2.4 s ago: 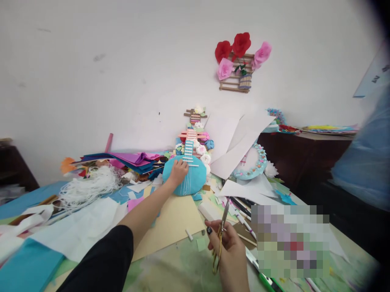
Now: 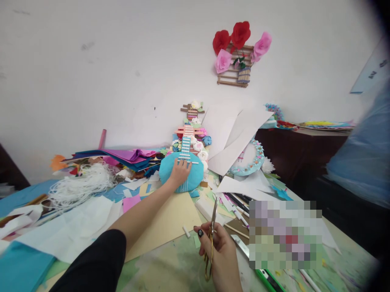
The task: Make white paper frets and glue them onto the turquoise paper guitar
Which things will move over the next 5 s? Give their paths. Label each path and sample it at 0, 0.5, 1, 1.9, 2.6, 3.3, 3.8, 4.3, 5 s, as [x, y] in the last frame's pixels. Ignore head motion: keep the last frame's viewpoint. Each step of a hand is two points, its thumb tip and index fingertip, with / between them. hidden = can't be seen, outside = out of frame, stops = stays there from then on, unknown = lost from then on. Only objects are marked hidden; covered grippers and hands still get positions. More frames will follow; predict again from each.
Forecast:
white paper fret strip: [188, 161] [193, 162] [194, 159] [195, 206] [195, 207] [195, 209] [195, 210] [192, 207] hidden
gold-handled scissors: [211, 236] [211, 236] [216, 233] [210, 246] [210, 245] [210, 243] [210, 245] [215, 242] [208, 238]
left hand: [182, 169]/[186, 164] [188, 167]/[190, 162] [187, 163]/[188, 163] [185, 214]/[187, 209] [185, 218]/[187, 213] [187, 221]/[188, 216] [188, 223]/[189, 218] [187, 215]/[187, 211] [187, 171]/[188, 169]
right hand: [194, 233]/[196, 234] [196, 231]/[197, 234] [200, 226]/[201, 231] [189, 240]/[194, 244] [189, 240]/[197, 250] [190, 238]/[204, 251] [190, 238]/[209, 255] [196, 229]/[209, 249] [192, 233]/[204, 252]

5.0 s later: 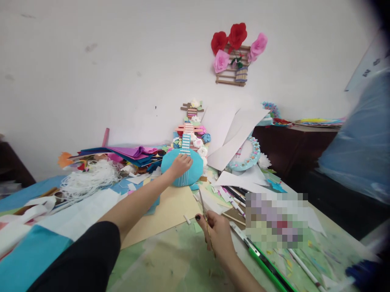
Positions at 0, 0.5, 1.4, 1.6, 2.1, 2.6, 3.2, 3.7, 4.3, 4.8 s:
white paper fret strip: hidden hidden [184, 158] [184, 158] [185, 158] [184, 158] [185, 159] [182, 166] [175, 231] [168, 219]
gold-handled scissors: [206, 221] [203, 221] [200, 221] [200, 221] [200, 221] [200, 221] [201, 226] [200, 234] [199, 239] [199, 243]
right hand: [192, 217]/[203, 233] [189, 219]/[199, 234] [188, 223]/[199, 236] [188, 223]/[199, 236] [188, 223]/[199, 236] [188, 223]/[199, 236] [190, 235]/[196, 238] [199, 232]/[195, 237] [168, 248]/[171, 252] [214, 214]/[214, 217]

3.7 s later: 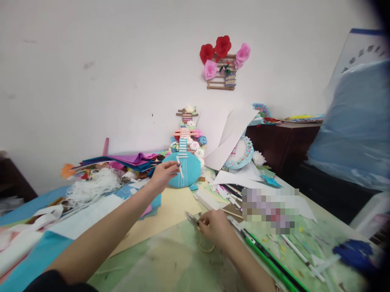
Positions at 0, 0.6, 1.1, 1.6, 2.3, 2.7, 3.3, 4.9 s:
white paper fret strip: [180, 167] [175, 224] [168, 214] [177, 226] [175, 226] [177, 230] [177, 228] [169, 213]
gold-handled scissors: [199, 226] [196, 232] [192, 238] stops
left hand: [175, 165]/[175, 166] [166, 218]/[165, 217] [158, 210]/[157, 208] [169, 226]/[166, 224] [169, 246]/[173, 208] [169, 259]/[174, 206] [169, 256]/[174, 207] [163, 230]/[163, 197]
right hand: [199, 226]/[195, 231] [170, 238]/[173, 242] [209, 205]/[210, 209] [171, 238]/[174, 236] [166, 250]/[168, 248] stops

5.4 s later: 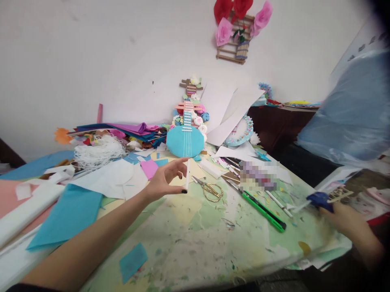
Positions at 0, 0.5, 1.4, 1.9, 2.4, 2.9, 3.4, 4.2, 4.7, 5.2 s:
white paper fret strip: [187, 175] [192, 181] [190, 180] [191, 183] [193, 186] [194, 190] [195, 191] [194, 190] [193, 188] [191, 189]
blue hot glue gun: [321, 200] [291, 203] [230, 208] [231, 203] [233, 197] [236, 190] [237, 188] [235, 180] [230, 188] [229, 189]
left hand: [181, 192]/[185, 160] [184, 201]/[190, 164] [183, 200]/[189, 162] [184, 204]/[190, 163] [185, 208]/[193, 166] [186, 213]/[196, 168] [186, 216]/[196, 170] [182, 216]/[197, 170] [180, 216]/[195, 168] [179, 217]/[194, 166]

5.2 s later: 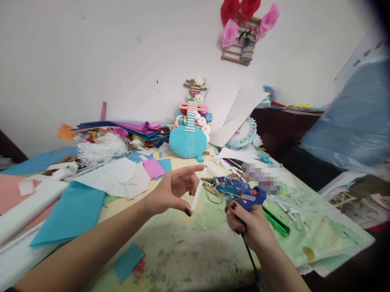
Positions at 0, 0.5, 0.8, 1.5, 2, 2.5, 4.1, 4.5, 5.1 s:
white paper fret strip: [198, 190] [197, 184] [195, 184] [195, 183] [196, 182] [197, 181] [200, 183] [183, 162] [168, 146]
blue hot glue gun: [239, 192] [230, 207] [228, 204] [229, 205] [226, 207] [228, 208] [331, 200] [324, 193] [309, 178]
left hand: [186, 219]/[201, 167] [188, 213]/[199, 165] [186, 212]/[197, 165] [189, 209]/[197, 164] [189, 205]/[196, 165] [191, 206]/[197, 164] [192, 196]/[192, 163] [180, 172]/[173, 147] [169, 155]/[158, 137]
right hand: [228, 203]/[231, 216] [222, 222]/[231, 237] [221, 218]/[229, 233] [225, 222]/[224, 235] [225, 224]/[221, 235] [227, 226]/[226, 241] [318, 210]/[328, 208] [282, 178]/[279, 171] unknown

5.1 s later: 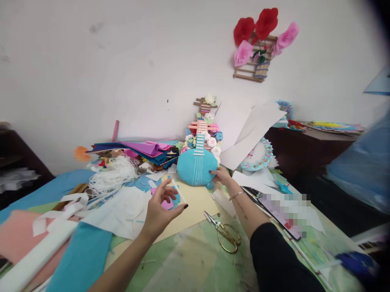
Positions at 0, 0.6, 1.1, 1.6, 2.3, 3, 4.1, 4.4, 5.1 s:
turquoise paper guitar: [201, 169] [203, 175] [205, 177] [205, 178] [206, 176] [205, 177] [204, 181] [205, 181] [201, 184]
white paper fret strip: [179, 192] [200, 181] stops
left hand: [180, 205]/[168, 181] [202, 191]/[186, 174] [202, 189]/[186, 170] [202, 188]/[185, 170] [204, 190]/[187, 171] [203, 189]/[187, 170] [202, 187]/[187, 169] [204, 189]/[190, 168] [194, 181]/[178, 164]

